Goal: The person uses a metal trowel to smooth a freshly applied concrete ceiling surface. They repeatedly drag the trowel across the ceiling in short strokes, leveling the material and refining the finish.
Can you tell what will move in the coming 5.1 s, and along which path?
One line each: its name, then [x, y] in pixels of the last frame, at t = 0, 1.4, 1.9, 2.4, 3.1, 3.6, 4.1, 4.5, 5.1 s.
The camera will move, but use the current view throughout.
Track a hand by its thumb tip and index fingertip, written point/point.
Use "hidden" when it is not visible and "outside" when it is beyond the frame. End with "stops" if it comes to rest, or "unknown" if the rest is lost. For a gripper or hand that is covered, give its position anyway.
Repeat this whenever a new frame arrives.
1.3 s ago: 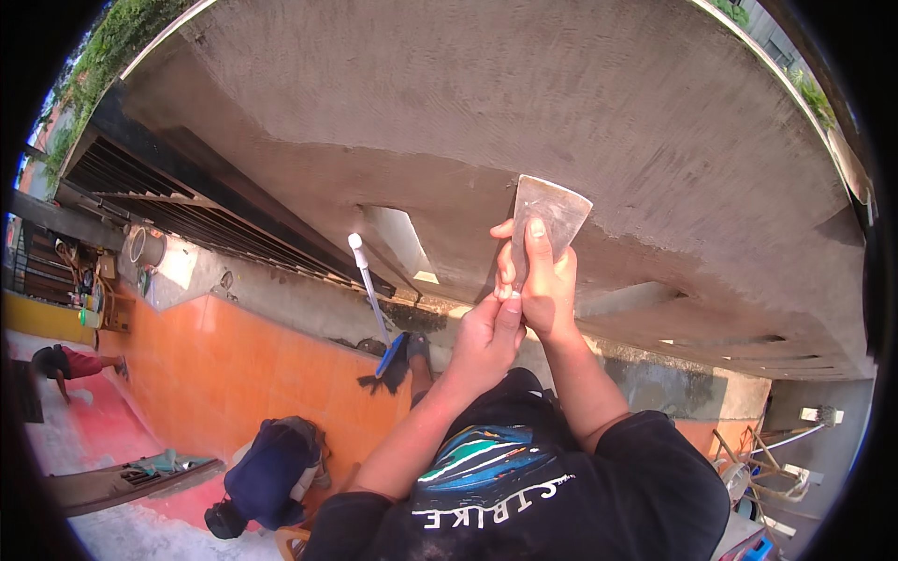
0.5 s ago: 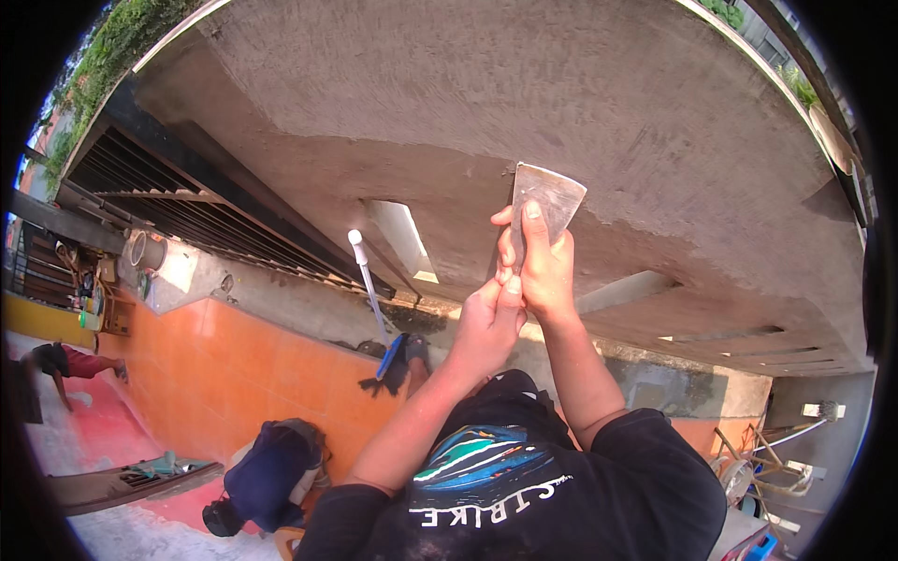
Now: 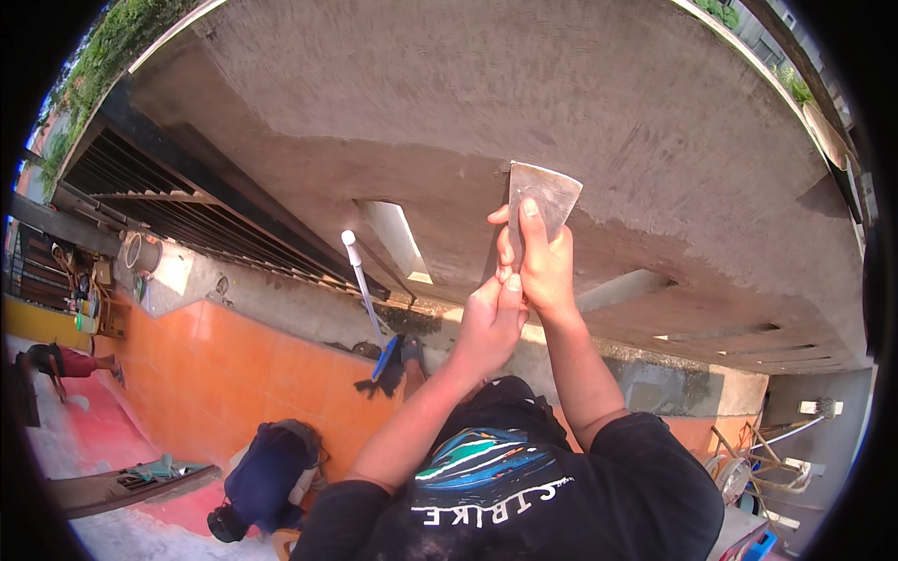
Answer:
metal scraper trowel with wooden handle: [533, 222] [531, 213] [521, 232] [527, 224] [525, 225] [521, 191] [511, 233] [510, 230] [511, 223]
left hand: [515, 276]/[525, 303] [513, 265]/[526, 286] [498, 282]/[512, 308] [501, 277]/[514, 304] [506, 278]/[518, 306] [495, 243]/[513, 268] [496, 288]/[506, 305] [497, 283]/[508, 301] [497, 288]/[501, 299]
right hand: [531, 198]/[496, 223] [527, 186]/[494, 214] [515, 212]/[486, 239] [521, 195]/[486, 225] [513, 192]/[485, 224] [513, 163]/[478, 196] [507, 212]/[478, 240] [507, 208]/[478, 236] [508, 195]/[474, 225]

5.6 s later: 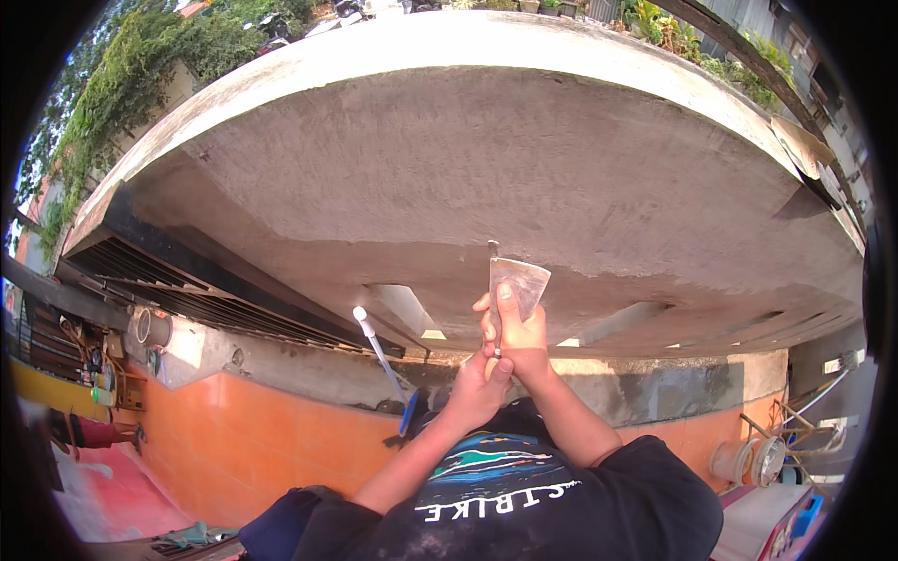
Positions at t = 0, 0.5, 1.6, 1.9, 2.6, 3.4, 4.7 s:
left hand: [511, 358]/[508, 357] [533, 367]/[527, 357] [532, 356]/[531, 363] [531, 357]/[528, 360] [535, 379]/[525, 366] [536, 382]/[521, 355] [532, 358]/[522, 356]
right hand: [505, 280]/[481, 306] [522, 271]/[497, 303] [511, 280]/[497, 311] [511, 284]/[498, 313] [514, 290]/[496, 318] [505, 292]/[491, 322] [505, 281]/[491, 312]

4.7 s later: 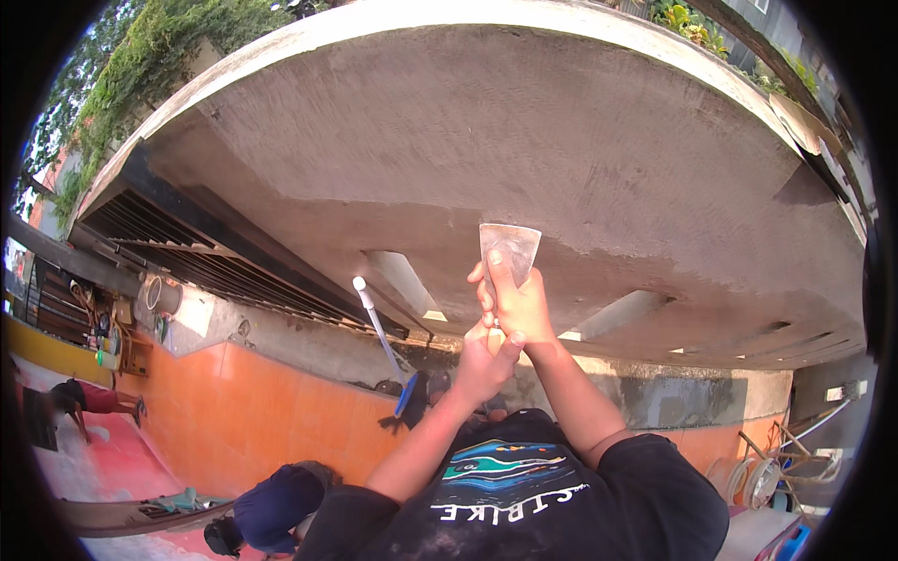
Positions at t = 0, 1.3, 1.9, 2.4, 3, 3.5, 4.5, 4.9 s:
metal scraper trowel with wooden handle: [504, 271] [516, 254] [519, 234] [506, 282] [509, 287] [517, 206] [522, 280] [511, 251]
left hand: [518, 333]/[511, 333] [503, 346]/[504, 314] [498, 315]/[504, 293] [493, 360]/[496, 349] [493, 365]/[503, 353] [495, 311]/[507, 290] [509, 357]/[518, 346] [491, 332]/[501, 319]
right hand: [495, 250]/[479, 282] [515, 226]/[481, 255] [516, 209]/[486, 238] [502, 257]/[481, 284] [508, 262]/[485, 289] [503, 191]/[482, 230] [513, 253]/[493, 284] [500, 231]/[481, 264]

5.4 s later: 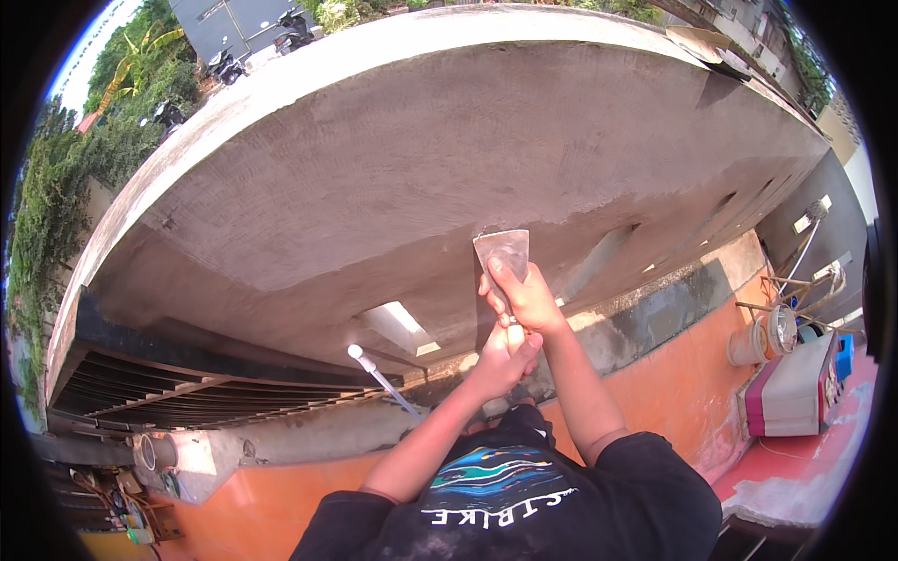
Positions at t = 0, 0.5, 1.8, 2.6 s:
metal scraper trowel with wooden handle: [507, 275] [510, 273] [512, 276] [517, 343]
left hand: [537, 336]/[530, 332] [541, 337]/[532, 329] [543, 346]/[531, 331] [528, 405]/[525, 375]
right hand: [493, 259]/[489, 292] [497, 257]/[494, 290] [500, 260]/[494, 292] [513, 364]/[500, 376]

